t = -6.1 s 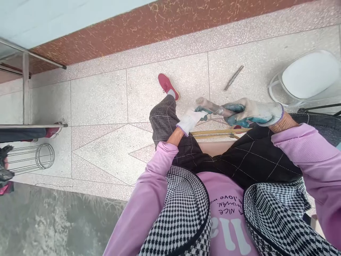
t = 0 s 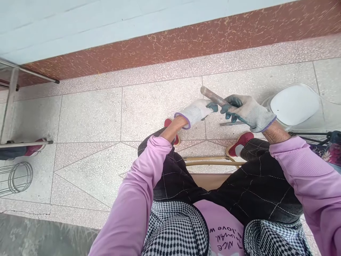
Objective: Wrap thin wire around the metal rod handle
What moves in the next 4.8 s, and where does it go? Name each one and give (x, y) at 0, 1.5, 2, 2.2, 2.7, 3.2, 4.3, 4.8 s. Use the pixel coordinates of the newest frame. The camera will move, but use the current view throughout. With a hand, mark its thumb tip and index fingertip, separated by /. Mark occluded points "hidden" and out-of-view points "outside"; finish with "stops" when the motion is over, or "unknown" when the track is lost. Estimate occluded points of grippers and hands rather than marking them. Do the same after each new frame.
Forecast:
metal rod handle: (217, 100) (225, 89) (223, 108) (223, 104) (223, 94) (229, 83) (227, 89) (229, 101)
thin wire: hidden (227, 95) (221, 108) (223, 119) (226, 99) (229, 90) hidden hidden
right hand: (219, 108)/(220, 109) (229, 100)/(225, 86) (231, 114)/(221, 106) unknown

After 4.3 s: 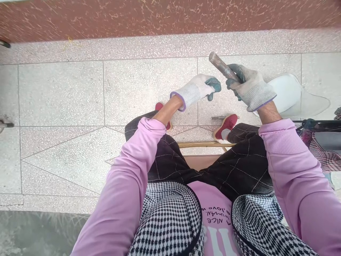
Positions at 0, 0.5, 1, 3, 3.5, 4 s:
metal rod handle: (225, 69) (225, 83) (227, 93) (222, 96) (220, 87) (218, 77)
thin wire: hidden hidden (232, 96) (223, 96) hidden hidden
right hand: (225, 83)/(223, 72) (225, 91)/(223, 88) (230, 107)/(233, 104) (226, 99)/(226, 99) unknown

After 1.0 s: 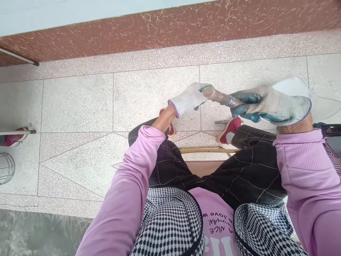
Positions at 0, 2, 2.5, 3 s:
metal rod handle: (225, 100) (223, 102) (220, 93) (218, 84)
thin wire: (232, 102) (222, 102) hidden hidden
left hand: (214, 97)/(210, 101) (224, 98)/(216, 103) unknown
right hand: (228, 112)/(232, 109) (226, 104)/(227, 105) unknown

